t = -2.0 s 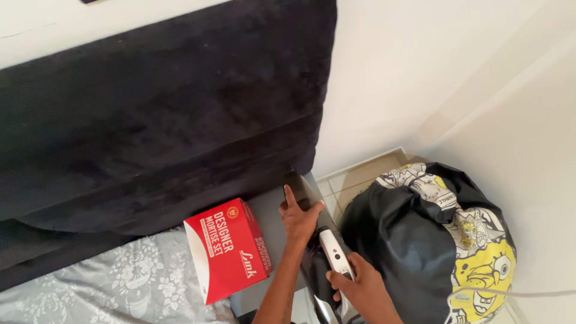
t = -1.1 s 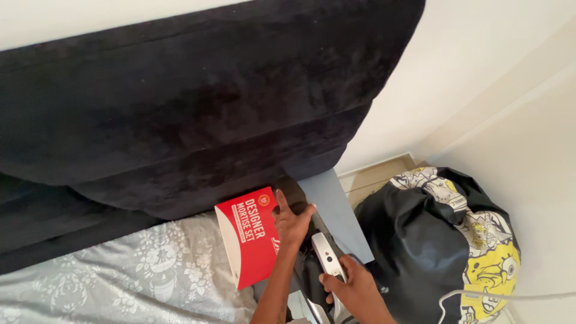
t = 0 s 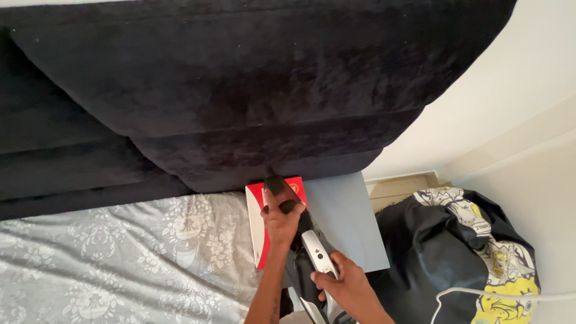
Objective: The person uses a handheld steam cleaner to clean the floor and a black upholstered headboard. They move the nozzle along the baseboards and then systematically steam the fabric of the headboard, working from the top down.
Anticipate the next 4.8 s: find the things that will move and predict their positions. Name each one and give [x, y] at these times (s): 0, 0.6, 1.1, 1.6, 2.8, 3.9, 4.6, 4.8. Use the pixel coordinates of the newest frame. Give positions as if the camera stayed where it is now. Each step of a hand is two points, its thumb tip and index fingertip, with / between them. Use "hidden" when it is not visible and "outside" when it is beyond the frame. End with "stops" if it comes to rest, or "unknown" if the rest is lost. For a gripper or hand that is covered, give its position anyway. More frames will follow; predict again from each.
black and silver handheld cleaner: [304, 241] [291, 242] [274, 241] [258, 237] [201, 233] [189, 232] [224, 235] [234, 235]
left hand: [304, 206]/[264, 190] [286, 206]/[245, 193] [269, 204]/[225, 194] [251, 199]/[205, 191] [194, 186]/[138, 179] [183, 196]/[139, 189] [214, 208]/[175, 202] [225, 209]/[186, 201]
right hand: [314, 275]/[321, 272] [301, 279]/[307, 273] [287, 281]/[294, 271] [272, 283]/[279, 270] [214, 301]/[216, 268] [200, 289]/[212, 260] [253, 267]/[258, 252] [256, 282]/[267, 259]

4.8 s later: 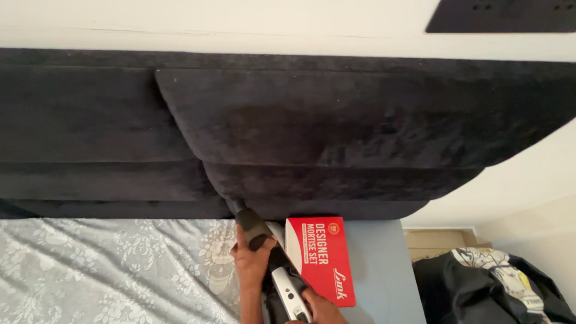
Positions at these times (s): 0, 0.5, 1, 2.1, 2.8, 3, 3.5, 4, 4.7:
black and silver handheld cleaner: [276, 268] [299, 275] [324, 281] [394, 280] [445, 285] [459, 286] [477, 286] [457, 289] [409, 290]
left hand: [274, 241]/[236, 226] [297, 245]/[261, 228] [324, 249]/[287, 226] [393, 248]/[356, 221] [445, 253]/[408, 222] [459, 254]/[421, 221] [480, 254]/[439, 221] [460, 260]/[417, 228] [406, 257]/[363, 234]
right hand: [293, 323]/[303, 299] outside/[325, 313] outside/[339, 321] [408, 319]/[403, 313] outside/[457, 318] [477, 323]/[474, 319] [491, 322]/[494, 323] outside outside/[428, 322]

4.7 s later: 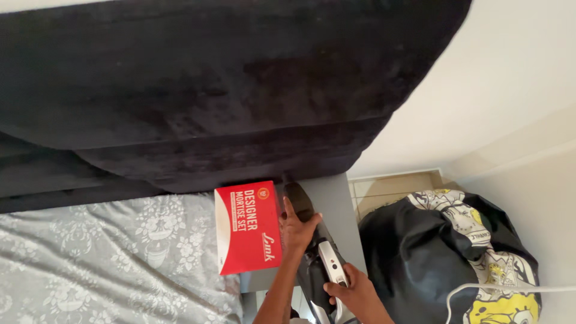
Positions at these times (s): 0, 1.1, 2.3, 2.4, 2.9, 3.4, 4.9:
black and silver handheld cleaner: [318, 249] [238, 250] [206, 250] [203, 251] [186, 253] [176, 257] [143, 285]
left hand: [321, 217]/[281, 197] [243, 219]/[208, 206] [213, 222]/[183, 212] [211, 222]/[181, 212] [200, 223]/[171, 215] [189, 226]/[159, 216] [152, 248]/[139, 221]
right hand: [327, 285]/[330, 279] [236, 286]/[247, 277] [199, 290]/[210, 276] [194, 290]/[205, 277] [165, 286]/[180, 273] [157, 293]/[171, 280] outside/[136, 319]

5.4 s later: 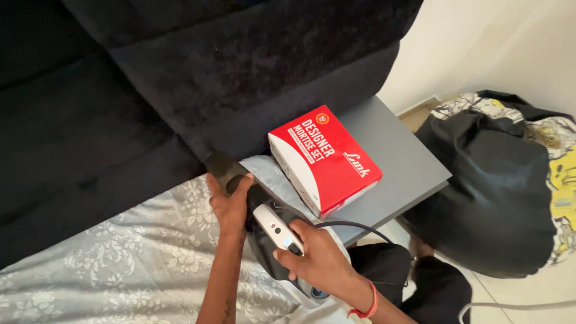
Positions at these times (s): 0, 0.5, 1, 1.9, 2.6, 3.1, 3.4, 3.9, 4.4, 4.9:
black and silver handheld cleaner: [261, 214] [259, 208] [263, 211] [252, 203] [242, 195] [234, 183] [231, 178] [216, 171] [176, 158] [111, 131]
left hand: [251, 177]/[211, 172] [249, 173]/[205, 168] [251, 170]/[202, 165] [242, 151]/[176, 135] [230, 136]/[154, 114] [221, 116]/[137, 88] [217, 108]/[126, 74] [196, 93]/[93, 50] [144, 61]/outside [63, 6]/outside
right hand: [277, 255]/[284, 243] [275, 251]/[282, 236] [282, 261]/[285, 240] [273, 270]/[280, 239] [259, 268]/[268, 237] [251, 265]/[260, 231] [247, 266]/[258, 227] [239, 271]/[248, 227] [208, 276]/[219, 225] [138, 277]/[160, 223]

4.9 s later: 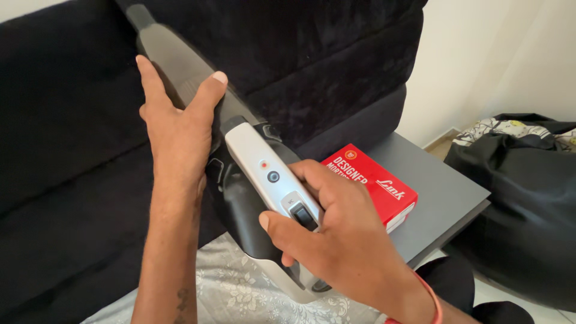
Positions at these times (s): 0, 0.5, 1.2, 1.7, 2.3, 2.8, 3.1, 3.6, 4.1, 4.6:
black and silver handheld cleaner: [239, 140] [220, 137] [230, 171] [241, 191] [252, 203] [260, 216] [263, 223] [269, 228] [278, 236] [282, 239]
left hand: [222, 78]/[140, 55] [205, 79]/[128, 54] [215, 119]/[139, 96] [227, 141]/[159, 124] [237, 158]/[176, 144] [246, 174]/[190, 162] [250, 180]/[197, 170] [256, 187]/[206, 176] [266, 196]/[218, 186] [270, 200]/[221, 190]
right hand: [264, 220]/[266, 197] [243, 211]/[251, 190] [254, 243]/[258, 219] [266, 258]/[270, 233] [275, 267]/[281, 238] [283, 277]/[286, 250] [289, 281]/[290, 255] [292, 284]/[294, 257] [300, 290]/[301, 263] [303, 292]/[306, 265]

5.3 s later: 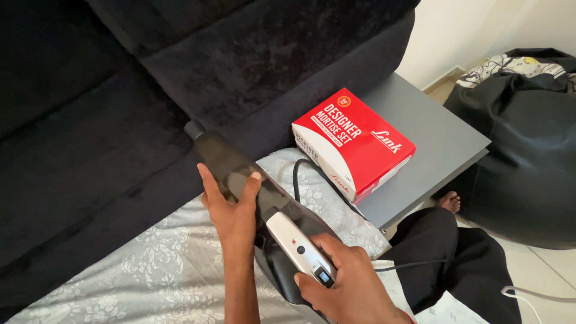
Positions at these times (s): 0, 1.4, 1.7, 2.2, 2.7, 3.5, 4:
black and silver handheld cleaner: [274, 221] [308, 195] [317, 185] [336, 173] [356, 159] [385, 135] [394, 119]
left hand: [257, 175]/[199, 163] [296, 154]/[244, 138] [306, 144]/[253, 128] [327, 134]/[275, 115] [350, 120]/[297, 102] [380, 94]/[325, 73] [390, 77]/[332, 54]
right hand: [300, 281]/[303, 254] [324, 244]/[329, 227] [333, 234]/[337, 219] [350, 217]/[353, 202] [369, 203]/[371, 191] [398, 178]/[400, 172] [408, 160]/[409, 155]

